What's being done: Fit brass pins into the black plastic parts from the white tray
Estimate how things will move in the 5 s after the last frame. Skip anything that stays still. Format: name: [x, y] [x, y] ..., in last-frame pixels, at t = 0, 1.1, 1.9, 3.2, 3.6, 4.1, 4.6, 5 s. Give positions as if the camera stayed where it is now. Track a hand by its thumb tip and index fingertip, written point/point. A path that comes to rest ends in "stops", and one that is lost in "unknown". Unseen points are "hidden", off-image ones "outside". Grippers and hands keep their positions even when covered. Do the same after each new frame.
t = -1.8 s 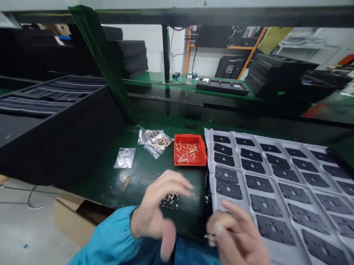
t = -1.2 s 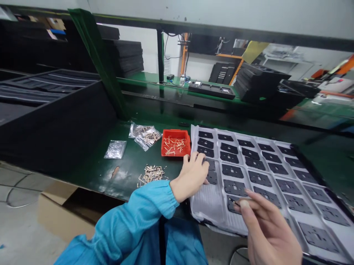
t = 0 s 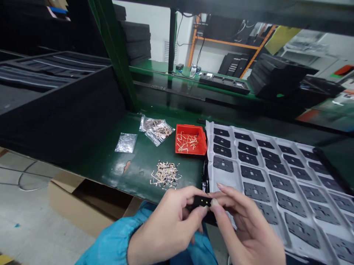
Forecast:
black plastic plate: [201, 202] [202, 203] [210, 216] [202, 206] [205, 206] [215, 225] [214, 221] [215, 217]
left hand: [209, 207]/[213, 201] [193, 188]/[197, 201] [195, 216]/[210, 221] [192, 193]/[197, 204] [193, 204]/[204, 209] [206, 220]/[212, 235] [205, 219]/[210, 226] [208, 210]/[211, 206]
right hand: [217, 207]/[218, 189] [220, 201]/[234, 184] [218, 215]/[219, 217] [213, 199]/[220, 191] [212, 205]/[212, 206] [224, 223]/[223, 228] [224, 222]/[219, 232] [224, 216]/[224, 222]

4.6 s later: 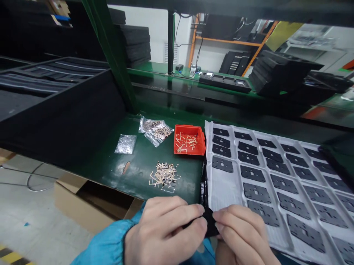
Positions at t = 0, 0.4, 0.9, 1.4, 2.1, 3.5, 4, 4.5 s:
black plastic plate: [208, 222] [208, 218] [210, 223] [210, 219] [203, 216] [211, 234] [212, 237] [212, 237]
left hand: [198, 220]/[203, 227] [200, 211]/[204, 207] [198, 218]/[203, 212] unknown
right hand: [219, 223]/[213, 233] [218, 217]/[218, 223] unknown

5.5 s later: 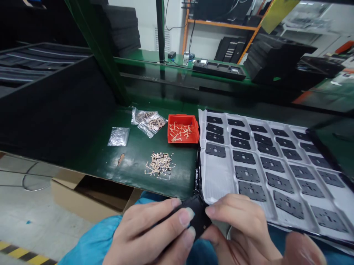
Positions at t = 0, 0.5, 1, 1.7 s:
black plastic plate: [200, 218] [198, 220] [200, 215] [185, 198]

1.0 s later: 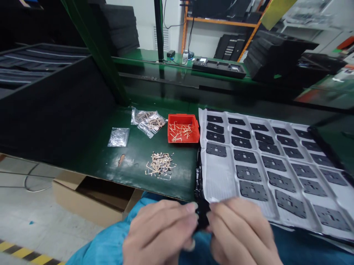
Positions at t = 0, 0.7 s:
black plastic plate: [201, 216] [186, 199]
left hand: [183, 221]/[197, 221] [176, 178]/[184, 195]
right hand: [214, 202]/[202, 216] [194, 185]/[196, 199]

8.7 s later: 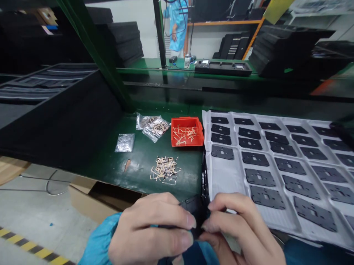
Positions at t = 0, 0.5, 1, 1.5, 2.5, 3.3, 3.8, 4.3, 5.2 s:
black plastic plate: [191, 209] [188, 208] [187, 198] [183, 193] [182, 189] [184, 189] stops

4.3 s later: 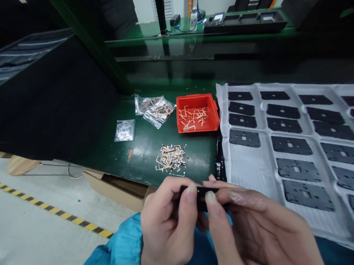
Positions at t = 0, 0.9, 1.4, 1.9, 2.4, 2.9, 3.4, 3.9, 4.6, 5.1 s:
black plastic plate: [201, 199] [198, 197] [196, 204] [196, 203] [197, 203] [198, 195] [204, 200] [197, 195] [201, 199] [199, 199]
left hand: [192, 185]/[199, 194] [182, 183]/[192, 194] [181, 189]/[191, 197] [178, 189]/[188, 198] [180, 188]/[189, 196] [185, 182]/[192, 192] [186, 180]/[206, 197] [205, 182]/[203, 194] [196, 182]/[196, 191] [192, 185]/[192, 194]
right hand: [212, 199]/[224, 198] [214, 208]/[219, 197] [202, 191]/[222, 175] [208, 194]/[228, 183] [210, 196]/[213, 199] [222, 194]/[219, 193] [219, 196]/[231, 192] [217, 196]/[230, 195] [215, 191]/[215, 190] [216, 198]/[224, 196]

